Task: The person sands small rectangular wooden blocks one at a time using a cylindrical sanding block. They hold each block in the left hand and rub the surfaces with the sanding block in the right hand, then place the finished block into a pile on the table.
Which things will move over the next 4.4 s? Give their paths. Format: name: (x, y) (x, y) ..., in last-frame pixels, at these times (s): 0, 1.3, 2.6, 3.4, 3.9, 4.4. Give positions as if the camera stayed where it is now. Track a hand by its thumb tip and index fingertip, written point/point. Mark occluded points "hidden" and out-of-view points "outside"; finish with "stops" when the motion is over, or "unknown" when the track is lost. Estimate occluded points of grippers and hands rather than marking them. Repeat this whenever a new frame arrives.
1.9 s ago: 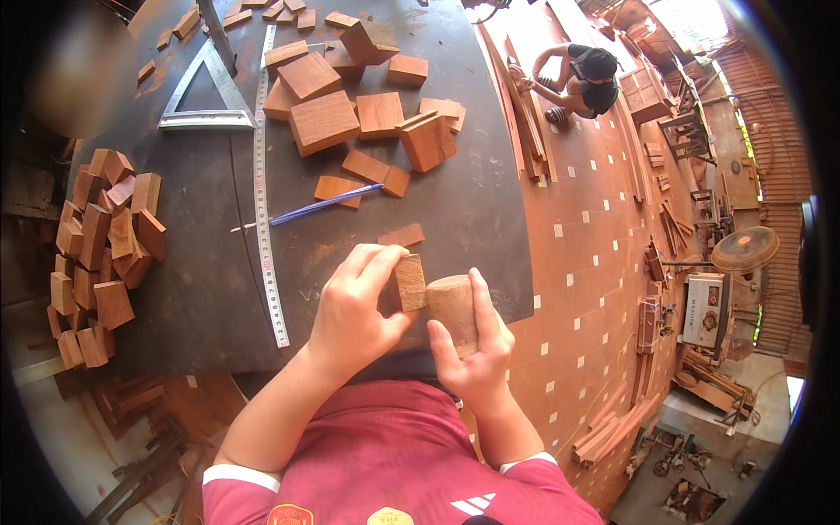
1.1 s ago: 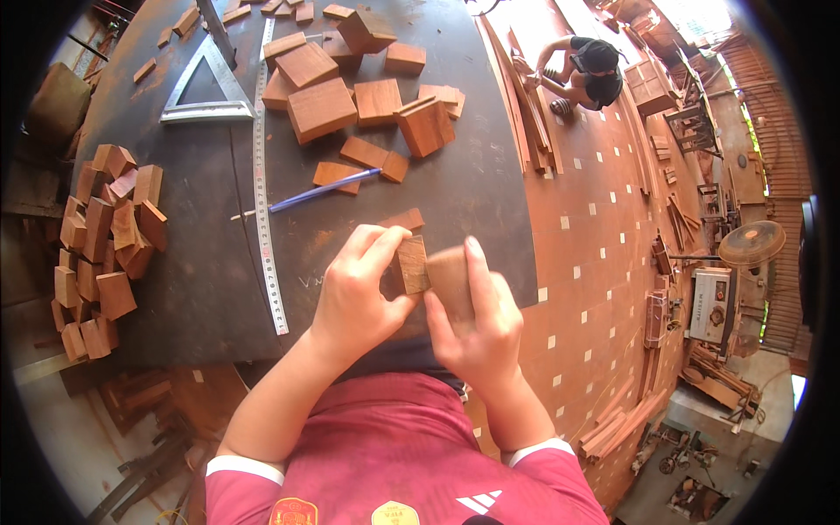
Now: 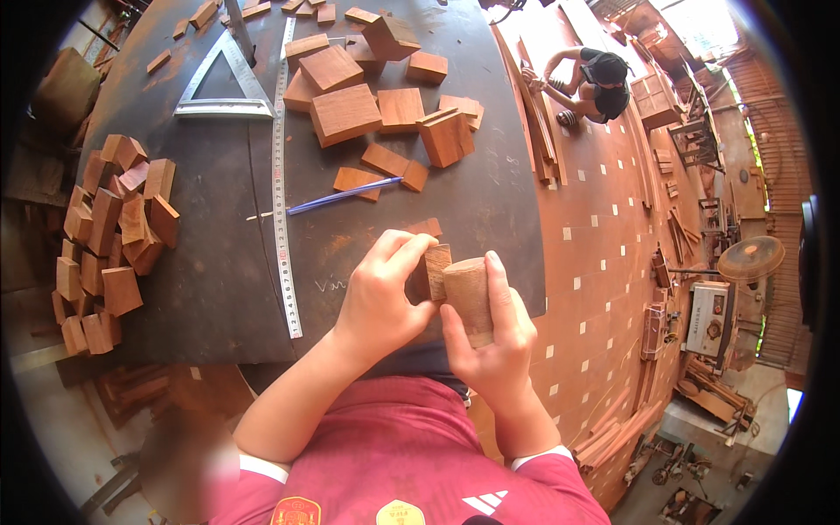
small rectangular wooden block: (434, 273) (425, 275) (395, 291) (397, 290) (402, 293) (408, 292)
cylindrical sanding block: (470, 299) (459, 273) (458, 307) (436, 290) (436, 309) (446, 328)
left hand: (433, 291)/(430, 243) (433, 283)/(433, 233) (412, 323)/(390, 264) (398, 311)/(391, 263) stops
right hand: (445, 304)/(492, 248) (443, 281)/(484, 224) (433, 317)/(476, 259) (419, 305)/(458, 240) (421, 323)/(458, 263) (423, 338)/(465, 278)

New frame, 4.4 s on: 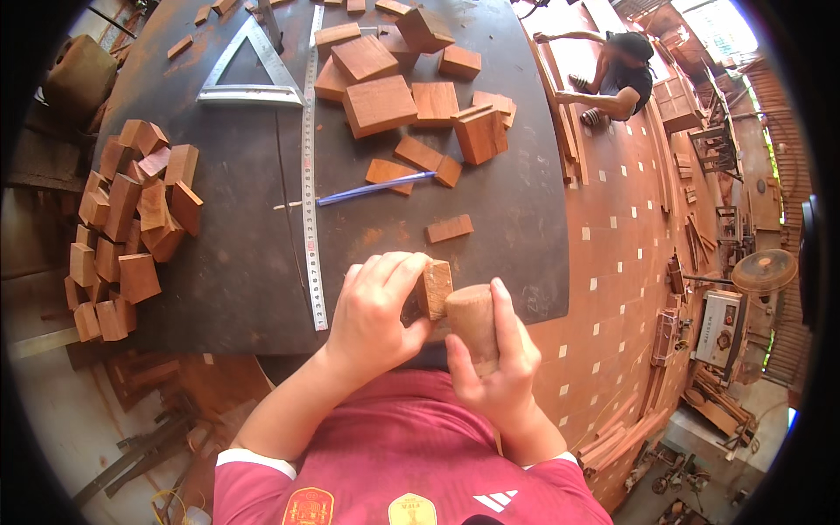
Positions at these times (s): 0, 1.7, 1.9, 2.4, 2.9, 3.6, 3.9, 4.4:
cylindrical sanding block: (474, 327) (460, 296) (470, 319) (486, 333) (480, 318) (478, 310) (473, 336) (492, 323)
left hand: (426, 311)/(425, 259) (429, 313)/(430, 263) (429, 313)/(430, 264) (438, 310)/(432, 258) (436, 310)/(432, 257) (437, 302)/(431, 250) (440, 302)/(433, 252) (441, 312)/(446, 249)
right hand: (449, 336)/(495, 279) (443, 319)/(484, 258) (449, 326)/(493, 268) (460, 335)/(505, 284) (454, 327)/(505, 278) (456, 323)/(502, 277) (454, 343)/(495, 296) (466, 331)/(522, 283)

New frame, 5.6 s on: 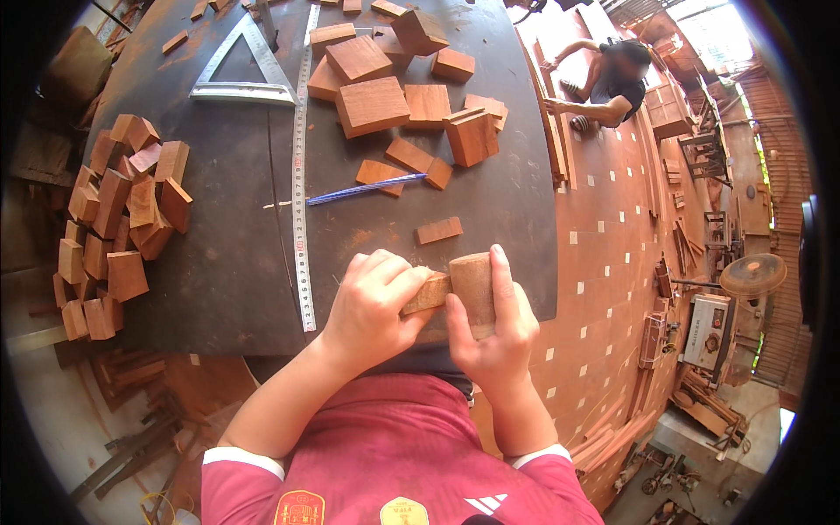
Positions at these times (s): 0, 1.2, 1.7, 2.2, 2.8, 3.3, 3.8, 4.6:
cylindrical sanding block: (474, 293) (470, 296) (463, 333) (460, 311) (462, 327) (477, 314) (476, 284) (456, 324)
right hand: (448, 307)/(496, 254) (450, 307)/(492, 253) (443, 333)/(484, 282) (441, 314)/(477, 260) (442, 328)/(480, 276) (454, 316)/(496, 259) (452, 300)/(495, 240) (437, 328)/(473, 274)

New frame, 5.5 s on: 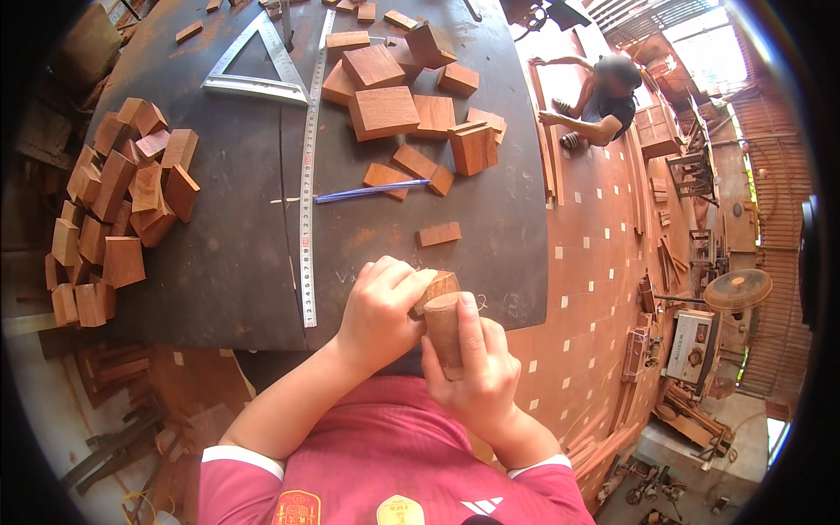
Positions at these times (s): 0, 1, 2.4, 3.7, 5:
small rectangular wooden block: (436, 289) (393, 276) (383, 259) (390, 269) (394, 268)
cylindrical sanding block: (448, 333) (500, 318) (483, 297) (435, 260) (441, 282)
left hand: (429, 301)/(432, 273) (417, 320)/(387, 244) (384, 272)/(373, 243) (390, 280)/(393, 251) (392, 279)/(394, 250)
right hand: (432, 329)/(470, 280) (479, 323)/(520, 277) (457, 305)/(505, 253) (413, 278)/(451, 212) (419, 292)/(460, 230)

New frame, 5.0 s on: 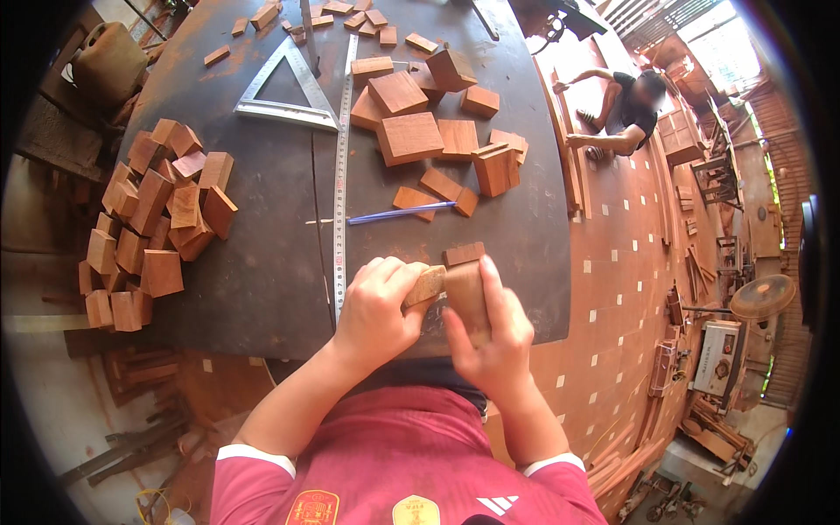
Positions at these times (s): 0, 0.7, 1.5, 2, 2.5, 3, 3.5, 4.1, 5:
small rectangular wooden block: (424, 286) (427, 284) (432, 281) (424, 284) (425, 285) (416, 288) (416, 287) (413, 288) (405, 285)
cylindrical sanding block: (467, 301) (467, 286) (430, 331) (460, 297) (468, 287) (452, 289) (451, 288) (443, 295) (430, 306)
right hand: (446, 309)/(485, 251) (448, 297)/(489, 241) (419, 332)/(450, 282) (433, 320)/(468, 265) (443, 307)/(470, 249) (430, 312)/(459, 248) (432, 310)/(461, 246) (424, 317)/(451, 254) (422, 318)/(448, 255)

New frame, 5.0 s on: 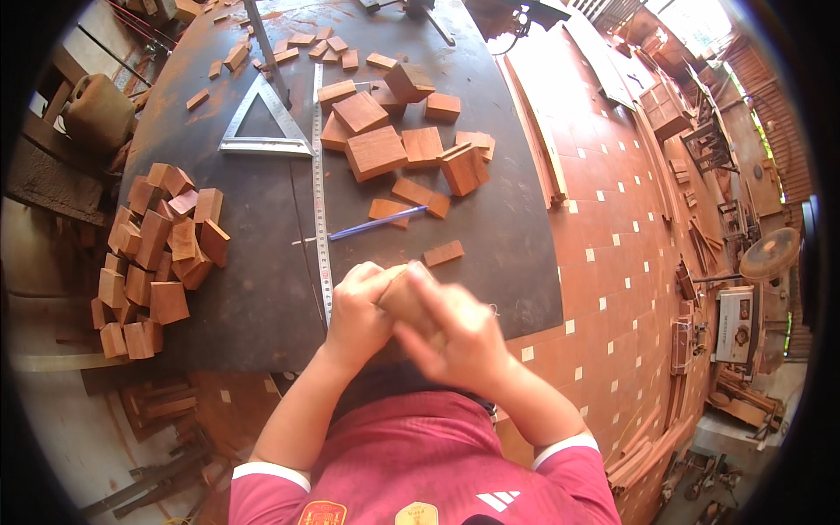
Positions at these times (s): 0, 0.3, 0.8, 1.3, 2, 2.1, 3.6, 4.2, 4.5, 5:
small rectangular wooden block: (390, 291) (406, 282) (408, 288) (420, 297) (424, 305) (424, 306) (418, 299) (426, 297) stops
cylindrical sanding block: (409, 306) (489, 283) (495, 304) (450, 330) (452, 340) (451, 347) (452, 303) (450, 311) (443, 334) (448, 294)
left hand: (410, 302)/(408, 269) (414, 293)/(405, 260) (417, 313)/(397, 271) (423, 324)/(419, 268) (425, 328)/(421, 273) (424, 329)/(421, 274) (423, 321)/(420, 270) (430, 321)/(428, 269) (430, 316)/(424, 267) (429, 314)/(426, 266)
right hand: (405, 319)/(418, 254) (470, 290)/(498, 238) (473, 313)/(512, 260) (432, 343)/(466, 285) (429, 360)/(472, 300) (428, 362)/(471, 300) (433, 323)/(471, 265) (441, 335)/(458, 275) (434, 352)/(443, 292) (433, 322)/(450, 258)

